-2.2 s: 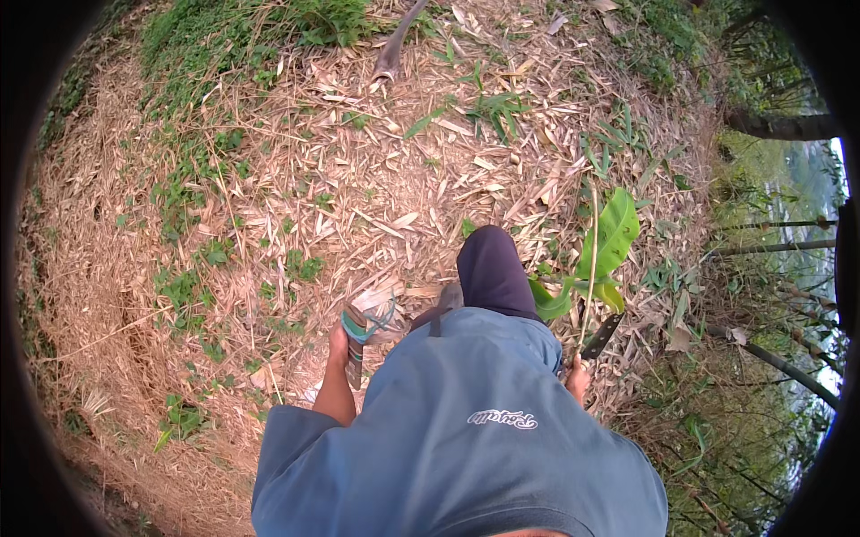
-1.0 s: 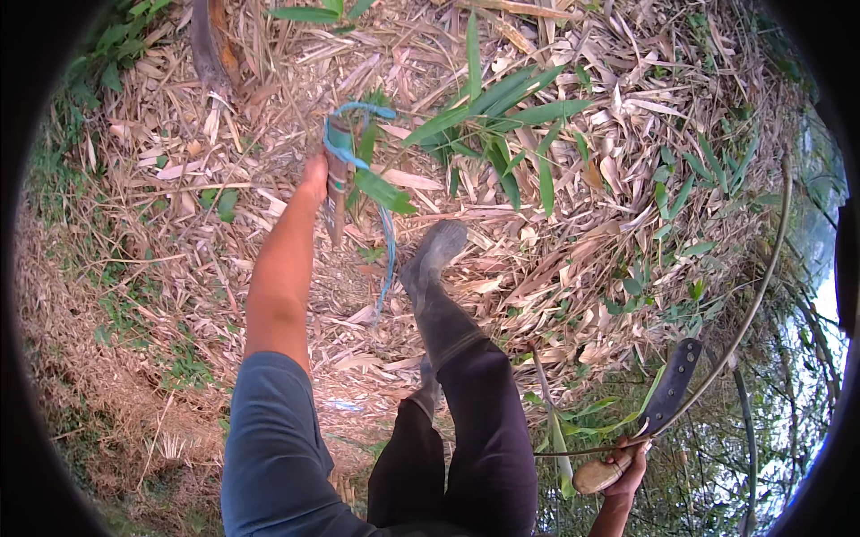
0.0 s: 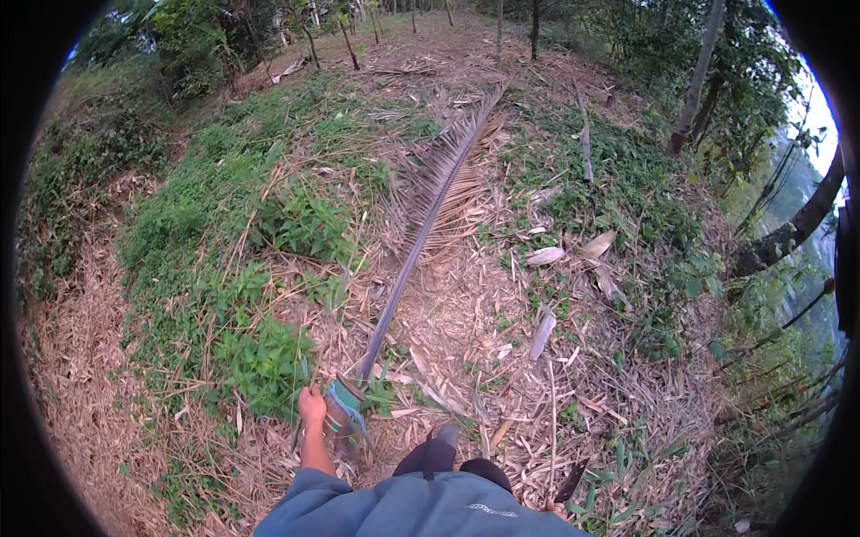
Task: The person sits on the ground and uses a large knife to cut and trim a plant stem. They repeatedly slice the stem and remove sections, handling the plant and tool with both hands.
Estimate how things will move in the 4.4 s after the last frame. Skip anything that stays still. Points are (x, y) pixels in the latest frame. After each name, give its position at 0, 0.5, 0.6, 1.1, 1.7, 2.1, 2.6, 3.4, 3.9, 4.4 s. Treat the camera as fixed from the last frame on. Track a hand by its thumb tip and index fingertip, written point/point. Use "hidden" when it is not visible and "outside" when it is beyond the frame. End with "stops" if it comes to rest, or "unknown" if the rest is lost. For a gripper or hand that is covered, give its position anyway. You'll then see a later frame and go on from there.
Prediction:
large knife with perforated blade and wooden handle: (568, 487) (579, 380) (593, 350) (598, 229) (577, 183) (589, 137) (593, 112) (606, 98) (607, 83) (608, 77)
wooden knife sheath with blue cord: (341, 412) (372, 269) (384, 251) (417, 201) (463, 111) (477, 94) (506, 69) (529, 49) (548, 46) (558, 35)
long bamboo stem: (554, 430) (570, 327) (585, 299) (585, 196) (569, 168) (586, 126) (588, 107) (602, 95) (607, 83) (612, 80)
left hand: (315, 384)/(312, 392) (367, 238)/(355, 246) (378, 220)/(367, 229) (416, 174)/(407, 184) (463, 93)/(455, 98) (479, 79)/(473, 84) (508, 58)/(502, 61) (532, 40)/(527, 41) (551, 39)/(546, 40) (562, 30)/(558, 30)
right hand: (548, 501)/(547, 510) (564, 387)/(561, 395) (576, 356)/(573, 364) (588, 232)/(586, 239) (567, 183)/(566, 191) (582, 136)/(580, 141) (587, 110)/(587, 114) (601, 96)/(601, 100) (604, 82)/(602, 82) (603, 76)/(601, 76)

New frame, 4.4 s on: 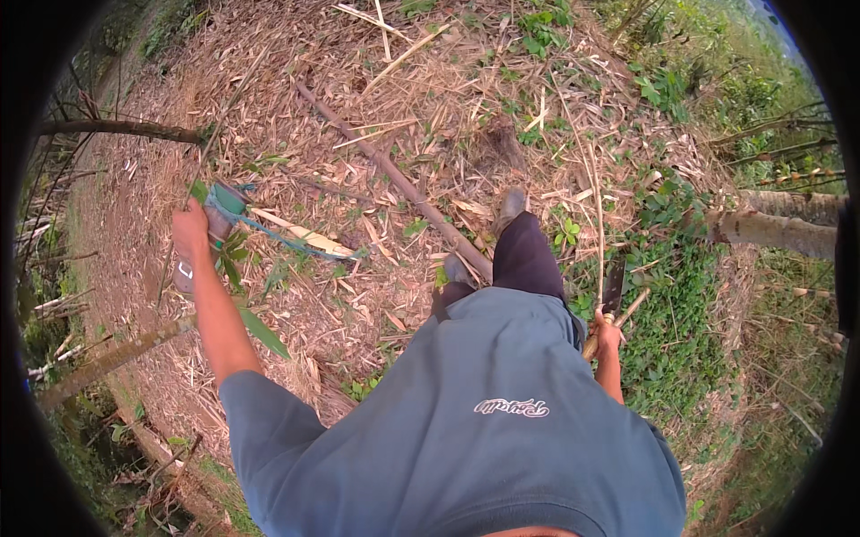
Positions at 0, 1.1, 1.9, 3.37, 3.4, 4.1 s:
large knife with perforated blade and wooden handle: (611, 295) (624, 168) (546, 102) (555, 113) (555, 113) (535, 113)
wooden knife sheath with blue cord: (215, 222) (354, 57) (424, 113) stops
long bamboo stem: (599, 228) (600, 116) (523, 96) (498, 119) (498, 119) (490, 112)
left hand: (192, 195)/(183, 211) (367, 31)/(356, 37) (500, 94)/(506, 83) (485, 122)/(474, 123) (485, 122)/(475, 122) (490, 111)/(480, 113)
right hand: (596, 310)/(594, 320) (615, 180)/(617, 192) (541, 113)/(551, 122) (547, 124)/(554, 129) (548, 123)/(553, 129) (529, 127)/(536, 134)

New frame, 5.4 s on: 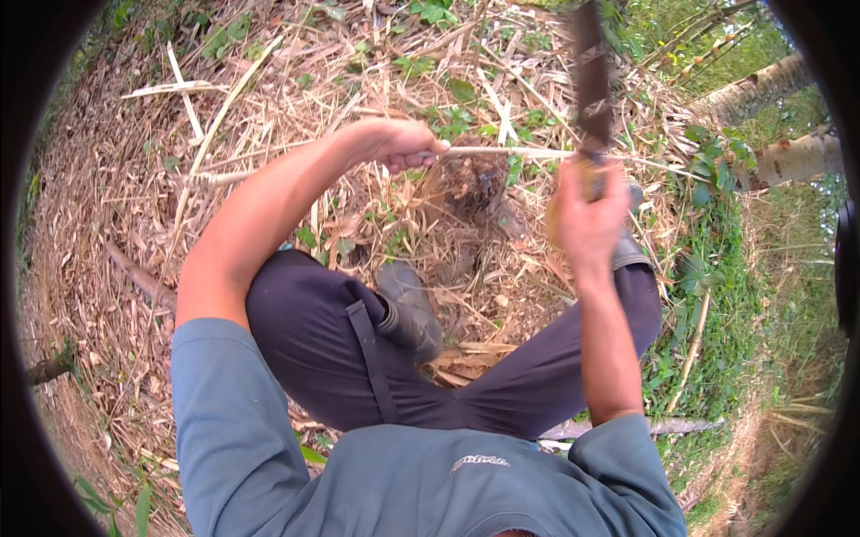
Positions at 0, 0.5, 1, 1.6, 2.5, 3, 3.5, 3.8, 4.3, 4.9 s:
large knife with perforated blade and wooden handle: (593, 114) (510, 155) (561, 190) (544, 195) (544, 222) (533, 227) stops
long bamboo stem: (403, 154) (379, 155) (387, 163) (395, 160) (370, 167) (371, 167) (378, 174) (372, 178) (384, 127) (374, 97)
thin tapering bamboo offcut: hidden (611, 171) (611, 171) (611, 171) (611, 171) (611, 171) (602, 176) (626, 181) (769, 288) (740, 319)
left hand: (447, 147)/(426, 162) (430, 151)/(404, 167) (424, 152)/(398, 170) (427, 155)/(404, 166) (401, 138)/(386, 164) (402, 138)/(387, 161) (410, 139)/(399, 162) (405, 140)/(394, 164) (418, 73)/(417, 93) outside/(317, 3)
right hand: (564, 165)/(575, 163) (515, 208)/(520, 200) (537, 237)/(539, 231) (525, 239)/(526, 237) (531, 232)/(526, 235) (521, 239)/(515, 242) (590, 168)/(582, 173) (639, 176)/(624, 173) (804, 272)/(806, 286) (469, 219)/(471, 198)

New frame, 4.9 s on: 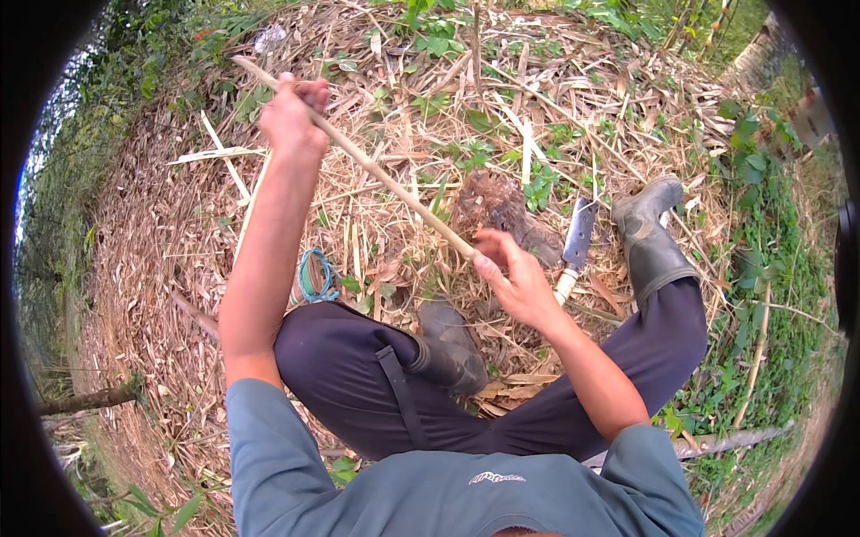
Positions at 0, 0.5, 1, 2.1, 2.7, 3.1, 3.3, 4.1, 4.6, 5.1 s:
large knife with perforated blade and wooden handle: (575, 251) (575, 251) (575, 251) (558, 176) (529, 196) (528, 182) (525, 191) (643, 95) (534, 189) (523, 189)
long bamboo stem: (363, 161) (436, 160) (483, 175) (497, 186) (484, 195) (493, 199) (492, 199) (490, 200) (488, 200) (480, 203)
left hand: (284, 75)/(295, 83) (415, 134)/(429, 128) (477, 178)/(473, 184) (494, 187)/(488, 193) (479, 196)/(468, 212) (490, 200)/(478, 215) (488, 200)/(474, 214) (490, 202)/(481, 219) (488, 210)/(476, 205) (479, 211)/(472, 210)
right hand: (475, 261)/(482, 237) (496, 273)/(474, 295) (549, 290)/(571, 302) (554, 247)/(570, 226) (548, 260)/(559, 234) (551, 248)/(559, 223) (546, 248)/(557, 227) (567, 183)/(578, 173) (549, 243)/(560, 220) (546, 252)/(551, 236)

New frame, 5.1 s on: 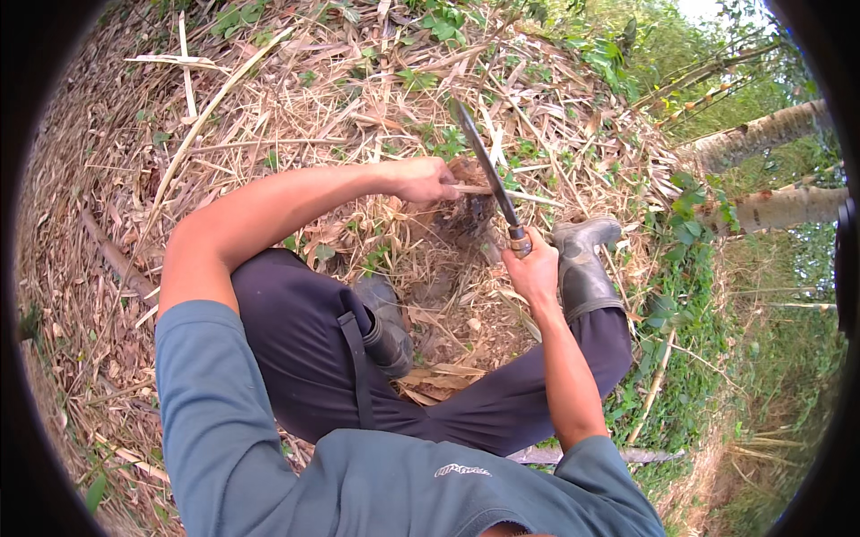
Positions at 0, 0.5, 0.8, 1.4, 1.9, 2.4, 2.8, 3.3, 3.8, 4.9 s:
large knife with perforated blade and wooden handle: (497, 188) (510, 185) (509, 180) (514, 196) (558, 213) (516, 216) (496, 203) (501, 188) (500, 170) (494, 180)
long bamboo stem: (460, 188) (467, 182) (468, 183) (480, 184) (443, 188) (448, 192) (455, 191) (469, 190) stops
left hand: (459, 195)/(447, 192) (467, 175)/(442, 197) (469, 178)/(439, 195) (476, 181)/(453, 201) (449, 186)/(420, 205) (451, 191)/(436, 200) (462, 189)/(445, 195) (476, 187)/(464, 194) (469, 183)/(478, 187) (478, 186)/(466, 196)
right hand: (508, 250)/(516, 237) (516, 245)/(523, 236) (516, 245)/(524, 234) (520, 231)/(529, 220) (539, 264)/(536, 260) (506, 269)/(511, 267) (499, 249)/(509, 245) (499, 231)/(507, 231) (503, 216)/(511, 216) (493, 224)/(500, 223)

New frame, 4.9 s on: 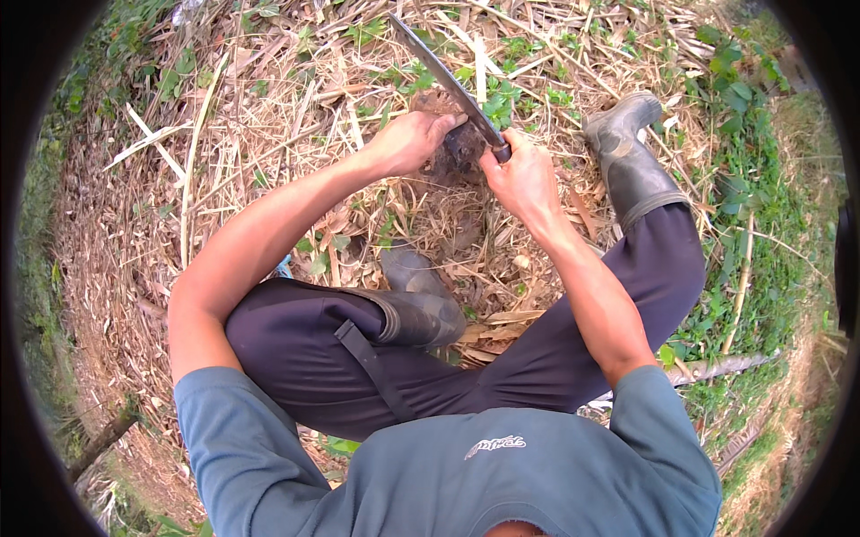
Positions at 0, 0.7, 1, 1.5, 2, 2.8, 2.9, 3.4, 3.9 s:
large knife with perforated blade and wooden handle: (468, 105) (461, 105) (485, 103) (464, 108) (489, 109) (478, 108) (460, 107) (474, 105) (325, 296)
long bamboo stem: (450, 124) (446, 127) (445, 130) (442, 129) (446, 131) (444, 130) (446, 130) (335, 187) hidden
left hand: (452, 120)/(450, 133) (443, 128)/(427, 138) (444, 130)/(433, 136) (445, 126)/(424, 138) (449, 129)/(430, 141) (446, 125)/(430, 142) (448, 126)/(434, 141) (329, 189)/(345, 203) (317, 272)/(333, 240)
right hand: (487, 156)/(498, 150) (476, 153)/(488, 150) (486, 146)/(497, 150) (477, 156)/(488, 152) (487, 155)/(489, 155) (478, 152)/(489, 152) (475, 159)/(488, 157) (501, 179)/(509, 170) (399, 231)/(431, 193)

